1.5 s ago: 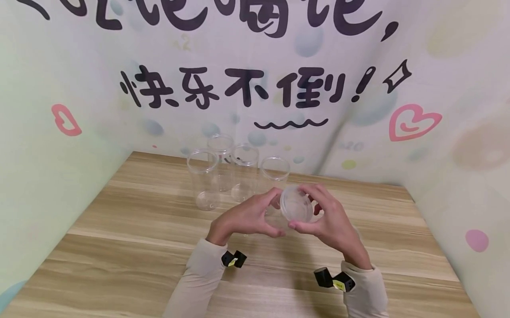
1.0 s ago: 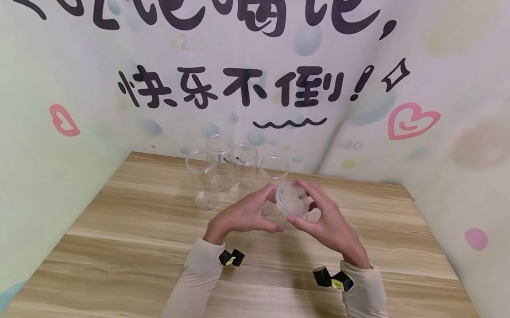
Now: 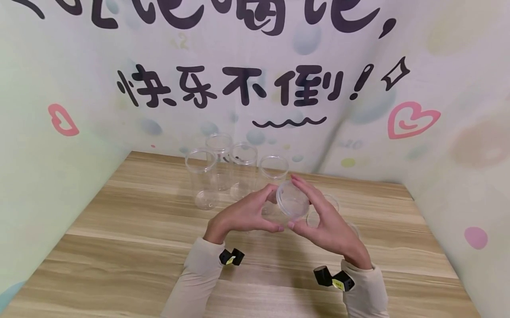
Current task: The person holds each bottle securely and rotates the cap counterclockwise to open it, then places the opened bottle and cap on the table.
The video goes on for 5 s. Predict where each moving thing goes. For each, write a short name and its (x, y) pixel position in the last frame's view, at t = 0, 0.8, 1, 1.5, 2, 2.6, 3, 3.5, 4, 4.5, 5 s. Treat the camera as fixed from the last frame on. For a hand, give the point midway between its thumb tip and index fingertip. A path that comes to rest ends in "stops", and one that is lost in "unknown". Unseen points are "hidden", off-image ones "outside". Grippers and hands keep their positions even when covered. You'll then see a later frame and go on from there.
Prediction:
clear round screw cap: (292, 201) (295, 202) (295, 203) (294, 204) (295, 206) stops

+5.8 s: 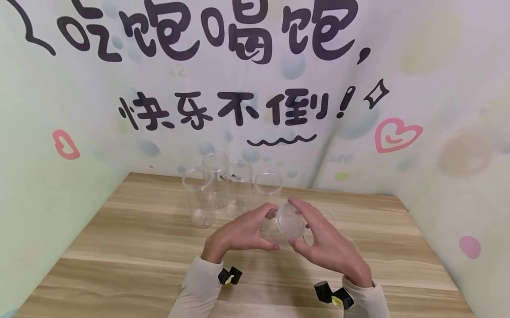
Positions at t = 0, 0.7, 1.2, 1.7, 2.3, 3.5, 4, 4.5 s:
left hand: (279, 229) (279, 230) (278, 231) (278, 230) (277, 230) (276, 229) (272, 225) (268, 219)

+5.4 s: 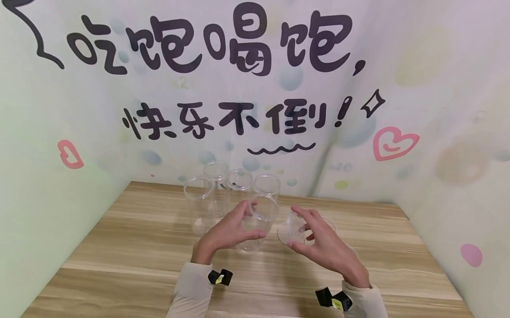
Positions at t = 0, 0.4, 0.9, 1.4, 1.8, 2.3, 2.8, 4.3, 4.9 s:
clear round screw cap: (296, 229) (296, 232) (294, 234) (292, 238) (289, 240) (287, 241) (286, 243) (286, 248) (287, 251)
left hand: (261, 216) (259, 215) (254, 217) stops
right hand: (288, 225) (287, 228) (285, 230) (283, 234) (281, 237) (281, 240) (282, 241) (283, 250) (285, 250)

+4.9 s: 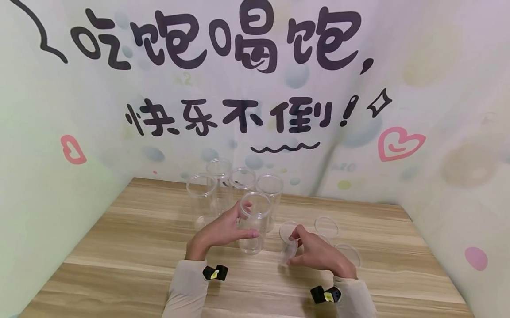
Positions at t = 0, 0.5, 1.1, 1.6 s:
right hand: (288, 250) (291, 250) (292, 259) (292, 261)

